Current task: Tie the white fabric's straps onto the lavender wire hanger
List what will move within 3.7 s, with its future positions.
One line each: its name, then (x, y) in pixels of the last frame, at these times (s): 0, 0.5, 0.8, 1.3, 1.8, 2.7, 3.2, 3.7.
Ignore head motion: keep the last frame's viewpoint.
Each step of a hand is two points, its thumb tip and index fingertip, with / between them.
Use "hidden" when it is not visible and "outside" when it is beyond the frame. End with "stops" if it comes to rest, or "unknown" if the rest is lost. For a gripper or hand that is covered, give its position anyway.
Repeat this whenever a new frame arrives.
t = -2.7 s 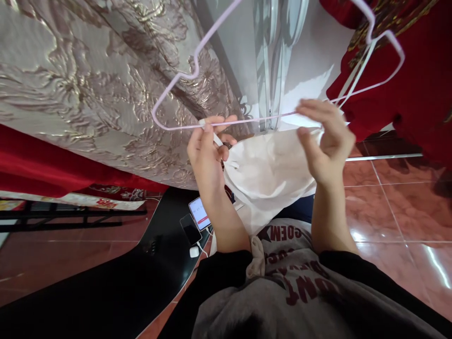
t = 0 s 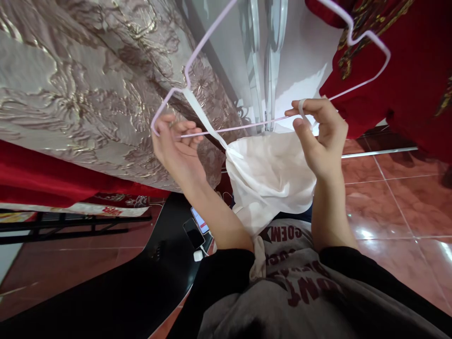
white fabric garment with straps: (270, 175) (283, 171) (283, 172) (269, 179) (270, 178) (272, 175) (273, 173) (278, 175)
left hand: (156, 118)/(174, 120) (169, 121)/(186, 137) (172, 123)/(184, 138) (172, 124)/(191, 132) (181, 144)/(208, 138) (187, 128)/(195, 138) (190, 128)/(196, 138) (191, 125)/(199, 137)
right hand: (295, 122)/(292, 110) (393, 65)/(396, 61) (368, 46)/(379, 18) (269, 131)/(264, 127) (282, 122)/(275, 127) (337, 111)/(359, 75) (346, 56)/(340, 44) (428, 88)/(433, 67)

